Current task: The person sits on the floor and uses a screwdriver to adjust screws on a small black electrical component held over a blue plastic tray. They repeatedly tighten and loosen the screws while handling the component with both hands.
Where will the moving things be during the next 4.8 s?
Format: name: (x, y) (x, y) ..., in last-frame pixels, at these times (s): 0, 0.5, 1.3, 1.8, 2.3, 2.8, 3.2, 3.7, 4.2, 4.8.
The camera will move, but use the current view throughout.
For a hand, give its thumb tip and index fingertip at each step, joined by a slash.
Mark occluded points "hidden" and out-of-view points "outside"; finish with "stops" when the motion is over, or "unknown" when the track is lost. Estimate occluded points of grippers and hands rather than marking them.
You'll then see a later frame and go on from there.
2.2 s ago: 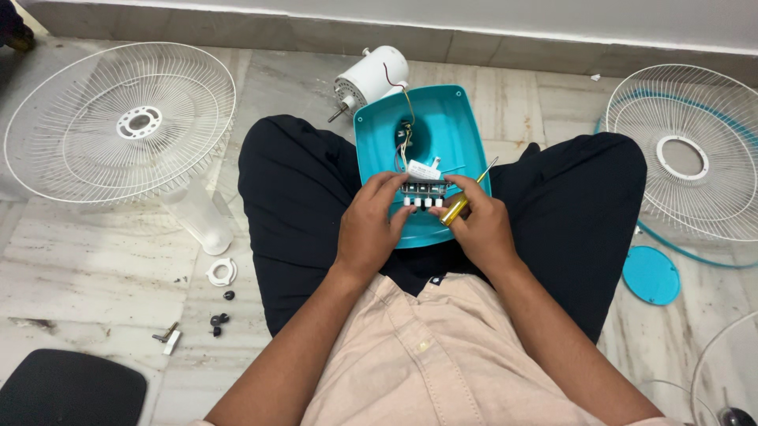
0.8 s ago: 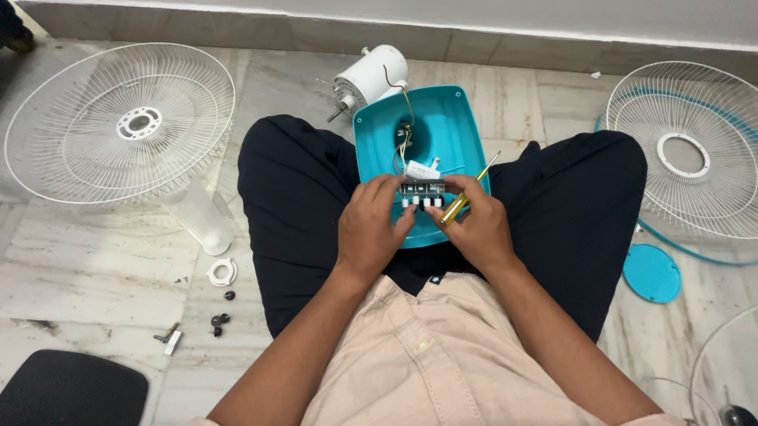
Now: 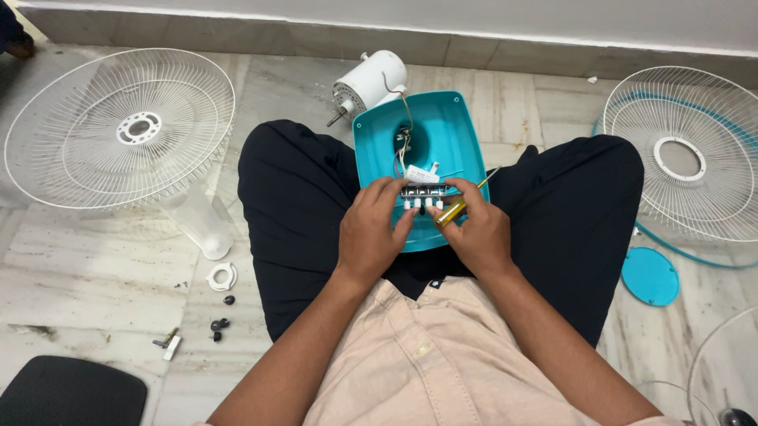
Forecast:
left hand: (415, 212)/(405, 179) (409, 208)/(402, 182) (412, 210)/(402, 185) (416, 215)/(407, 179) (413, 212)/(403, 184) (413, 217)/(407, 181) (409, 217)/(404, 178) (419, 220)/(409, 190) (401, 224)/(403, 200) (404, 212)/(406, 186)
right hand: (429, 209)/(448, 182) (429, 215)/(444, 179) (424, 218)/(445, 183) (427, 211)/(449, 188) (423, 217)/(446, 183) (425, 214)/(449, 188) (425, 217)/(446, 189) (435, 220)/(450, 190) (443, 211)/(442, 206) (453, 207)/(454, 197)

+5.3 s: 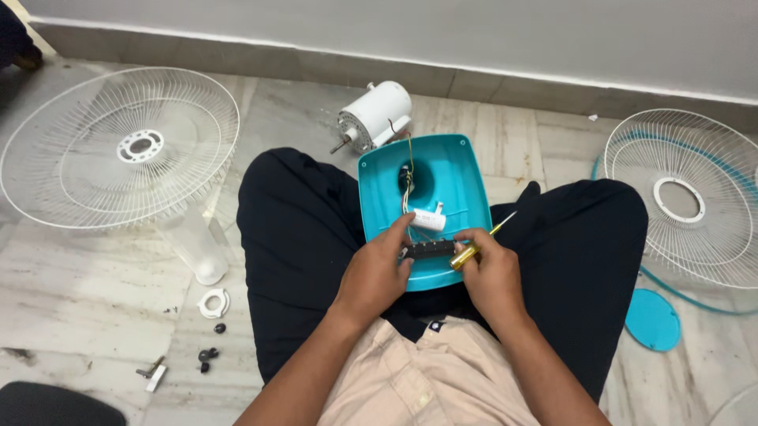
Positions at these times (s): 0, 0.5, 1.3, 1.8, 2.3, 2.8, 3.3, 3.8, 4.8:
yellow-handled screwdriver: (474, 247) (472, 247) (472, 242) (484, 228) (473, 202) (486, 222) (475, 216) (471, 222) (467, 218)
black push-button switch assembly: (430, 250) (428, 250) (429, 237) (433, 228) (433, 212) (436, 203) (428, 214) (423, 221) (427, 220)
turquoise plastic fan base: (424, 211) (424, 211) (429, 198) (430, 189) (432, 185) (430, 181) (426, 181) (424, 186) (428, 190)
left hand: (409, 263)/(412, 212) (394, 259)/(403, 209) (395, 245)/(406, 228) (395, 233)/(407, 215) (407, 215)/(413, 199) (396, 209)/(408, 200) (399, 228)/(405, 209) stops
right hand: (458, 245)/(457, 236) (457, 246)/(457, 238) (453, 243)/(456, 230) (460, 237)/(459, 223) (467, 218)/(457, 199) (468, 216)/(470, 214) (461, 218)/(459, 206) (456, 232)/(461, 216) (452, 234)/(455, 215)

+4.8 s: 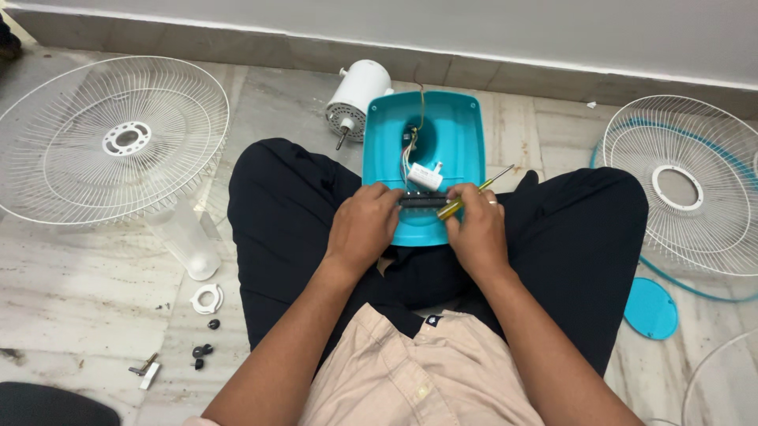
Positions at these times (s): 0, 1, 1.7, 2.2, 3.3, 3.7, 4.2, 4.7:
yellow-handled screwdriver: (464, 199) (469, 204) (479, 212) (473, 211) (468, 212) (470, 208) (229, 244) (151, 296)
left hand: (397, 208)/(402, 194) (400, 221)/(395, 206) (396, 224)/(396, 207) (395, 225)/(394, 209) (397, 225)/(393, 205) (386, 228)/(373, 185) (155, 279)/(146, 267) (123, 331)/(119, 315)
right hand: (449, 216)/(452, 196) (459, 220)/(460, 199) (455, 215)/(466, 211) (449, 213)/(459, 211) (445, 213)/(459, 213) (447, 203)/(460, 203) (213, 268)/(209, 258) (149, 318)/(138, 311)

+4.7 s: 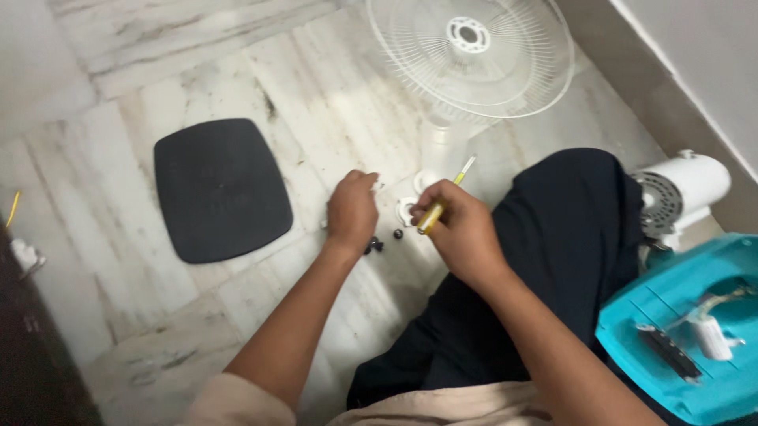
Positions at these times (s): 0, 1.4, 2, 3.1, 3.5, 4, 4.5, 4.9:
yellow-handled screwdriver: (439, 206) (638, 235) outside outside outside outside outside outside
black push-button switch assembly: (669, 353) (669, 353) hidden (684, 380) (660, 351) stops
small metal screw: hidden hidden outside (729, 415) (749, 422) outside (746, 422) (739, 420)
left hand: (368, 192)/(375, 177) (615, 213)/(614, 208) outside (742, 418)/(748, 413) outside outside outside outside
right hand: (420, 219)/(421, 207) (599, 222)/(608, 220) outside (732, 420)/outside outside outside (753, 424)/outside outside

